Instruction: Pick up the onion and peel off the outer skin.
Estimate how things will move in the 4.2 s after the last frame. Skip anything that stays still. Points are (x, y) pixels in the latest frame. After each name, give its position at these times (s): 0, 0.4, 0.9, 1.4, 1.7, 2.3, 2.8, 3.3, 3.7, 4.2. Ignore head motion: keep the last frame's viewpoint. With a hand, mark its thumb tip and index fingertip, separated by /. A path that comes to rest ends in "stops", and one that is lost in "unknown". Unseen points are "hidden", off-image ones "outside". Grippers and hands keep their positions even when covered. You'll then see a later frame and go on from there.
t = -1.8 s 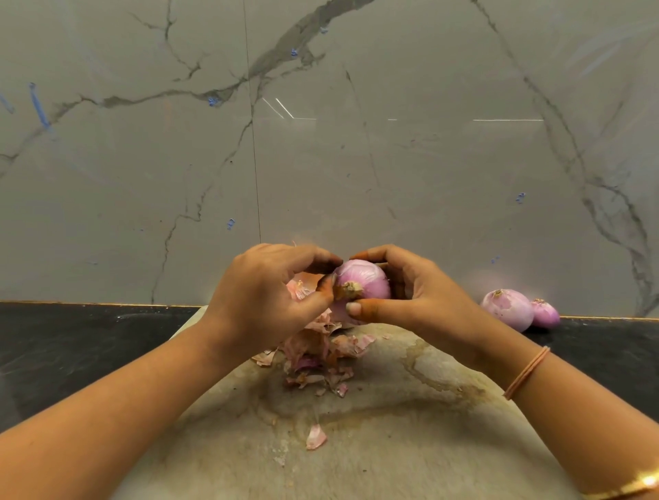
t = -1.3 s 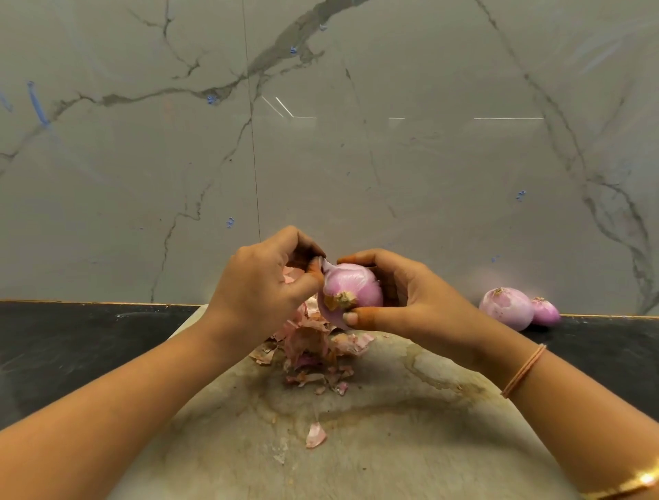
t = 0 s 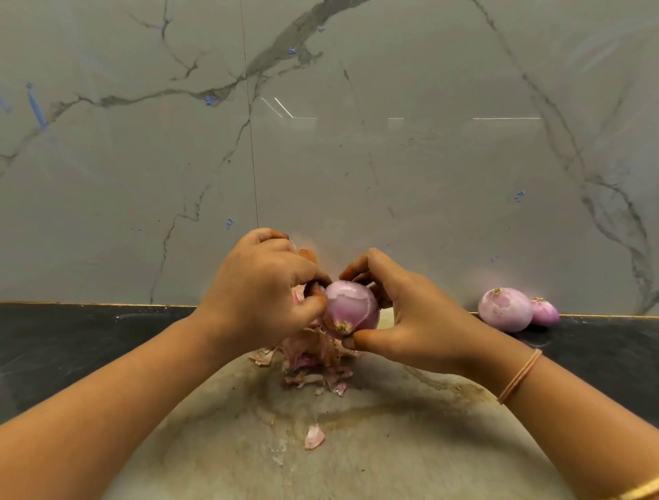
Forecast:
red onion: (350, 307) (352, 300) (349, 304) (344, 296) (354, 275) (349, 290) (350, 292) (362, 274) stops
left hand: (322, 288)/(327, 288) (345, 284)/(346, 281) (337, 294)/(332, 282) (315, 254)/(322, 262) (315, 257)/(329, 243) (330, 286)/(349, 270) (329, 290)/(345, 271) (304, 259)/(328, 257) (330, 273)/(330, 279) (324, 262)/(317, 271)
right hand: (331, 335)/(335, 281) (340, 329)/(333, 278) (334, 336)/(333, 280) (338, 325)/(335, 272) (342, 309)/(341, 240) (338, 319)/(339, 268) (330, 320)/(342, 278) (334, 308)/(362, 250) (332, 307)/(346, 248) (352, 294)/(348, 248)

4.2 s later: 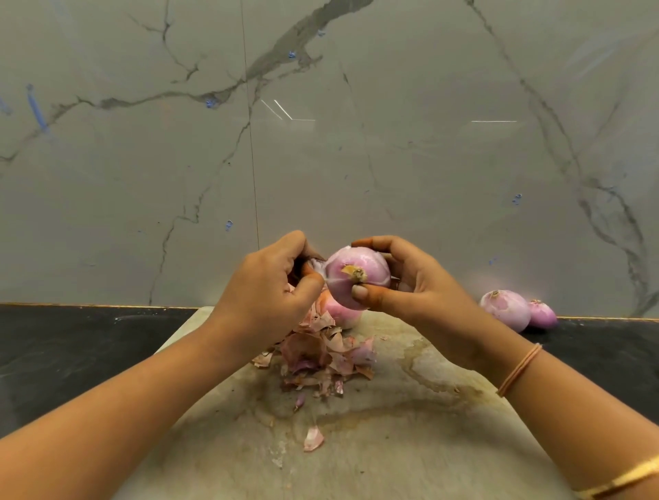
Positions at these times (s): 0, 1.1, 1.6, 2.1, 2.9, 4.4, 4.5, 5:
red onion: (357, 275) (358, 286) (339, 292) (367, 272) (360, 272) (356, 296) (355, 297) (366, 276)
left hand: (323, 264)/(316, 273) (328, 266)/(327, 286) (314, 252)/(298, 278) (322, 263)/(322, 255) (348, 281)/(353, 245) (312, 271)/(326, 270) (309, 269)/(325, 265) (322, 274)/(336, 246)
right hand: (351, 297)/(347, 250) (354, 300)/(338, 262) (345, 316)/(329, 255) (348, 282)/(347, 237) (355, 266)/(342, 259) (359, 294)/(340, 289) (361, 296)/(340, 292) (379, 265)/(344, 256)

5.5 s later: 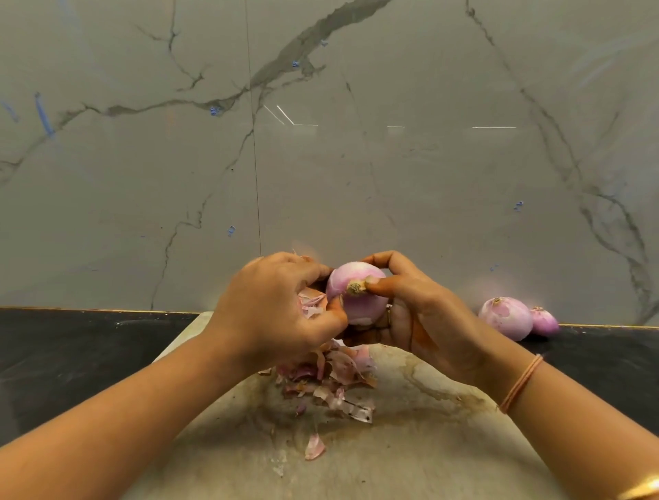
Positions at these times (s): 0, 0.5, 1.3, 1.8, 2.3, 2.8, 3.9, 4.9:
red onion: (357, 292) (355, 293) (355, 281) (368, 278) (371, 280) (365, 277) (367, 280) (376, 273)
left hand: (348, 302)/(340, 284) (324, 286)/(336, 277) (320, 268)/(310, 272) (294, 267)/(306, 252) (349, 298)/(348, 265) (333, 282)/(334, 271) (355, 304)/(359, 249) (356, 316)/(336, 266)
right hand: (359, 285)/(343, 274) (353, 291)/(344, 267) (366, 271)/(344, 263) (367, 270)/(351, 259) (378, 258)/(359, 263) (368, 288)/(340, 261) (350, 288)/(357, 268) (360, 285)/(367, 257)

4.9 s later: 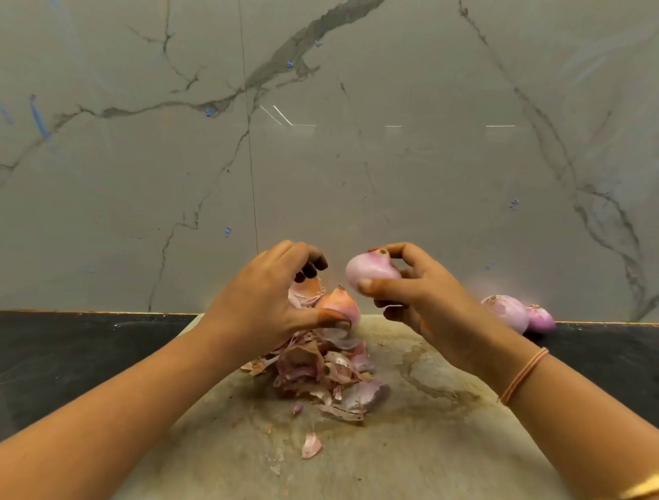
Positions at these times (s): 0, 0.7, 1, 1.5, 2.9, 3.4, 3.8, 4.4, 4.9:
red onion: (372, 272) (357, 285) (355, 277) (353, 282) (358, 292) (354, 294) (355, 285) (359, 282) (353, 285)
left hand: (351, 315)/(332, 266) (344, 277)/(343, 269) (333, 279)/(340, 263) (329, 286)/(341, 272) (334, 299)/(324, 302) (329, 294)/(322, 301) (318, 274)/(325, 280) (311, 265)/(313, 274) (328, 273)/(332, 273)
right hand: (356, 284)/(364, 256) (332, 316)/(348, 245) (339, 311)/(349, 249) (338, 305)/(341, 240) (339, 306)/(337, 266) (340, 309)/(334, 260) (345, 310)/(338, 256) (344, 319)/(351, 255) (339, 319)/(340, 237)

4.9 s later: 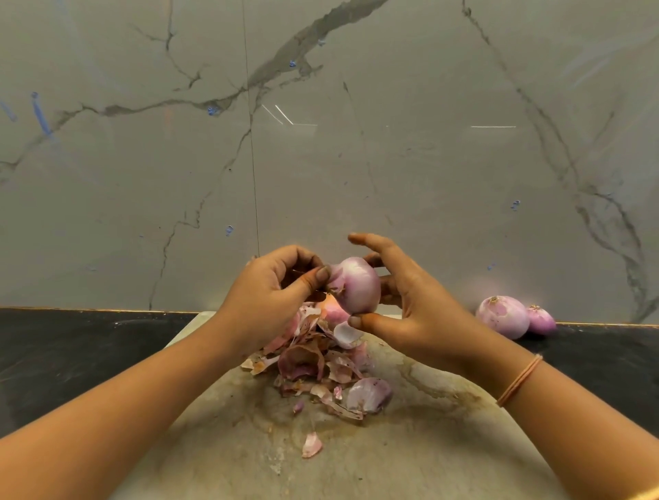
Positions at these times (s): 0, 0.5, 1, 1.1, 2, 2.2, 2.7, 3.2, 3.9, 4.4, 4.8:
red onion: (354, 285) (351, 294) (367, 273) (366, 275) (360, 290) (360, 284) (358, 285) (364, 286) (362, 281) (377, 279) (365, 283)
left hand: (329, 272)/(333, 272) (309, 261)/(317, 266) (315, 270)/(321, 250) (349, 288)/(350, 256) (345, 292)/(344, 287) (346, 285)/(340, 285) (340, 283)/(336, 289) (349, 283)/(332, 270) (332, 274)/(333, 275) (320, 266)/(326, 249) (350, 287)/(349, 272)
right hand: (340, 318)/(341, 236) (339, 325)/(331, 259) (350, 306)/(356, 240) (358, 307)/(356, 245) (364, 307)/(342, 265) (348, 306)/(348, 259) (333, 311)/(360, 259) (341, 305)/(363, 256) (334, 308)/(352, 259) (347, 307)/(369, 254) (334, 318)/(355, 254)

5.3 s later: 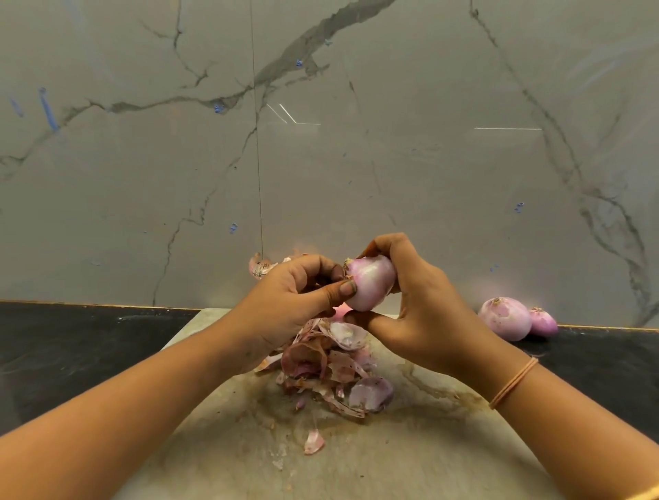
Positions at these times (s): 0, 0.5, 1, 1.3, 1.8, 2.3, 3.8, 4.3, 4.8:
red onion: (369, 281) (369, 281) (374, 273) (372, 274) (359, 294) (360, 294) (368, 285) (366, 291) (358, 302)
left hand: (354, 287)/(353, 284) (350, 284)/(354, 283) (324, 264)/(319, 262) (350, 272)/(332, 268) (340, 265)/(341, 264) (345, 276)/(355, 260) (343, 272)/(350, 250) (341, 274)/(331, 271) (302, 257)/(307, 254)
right hand: (339, 315)/(359, 253) (339, 314)/(359, 253) (353, 289)/(365, 251) (371, 254)/(352, 259) (355, 308)/(329, 282) (358, 301)/(347, 283) (372, 272)/(342, 282) (364, 268)/(340, 295) (360, 299)/(332, 295)

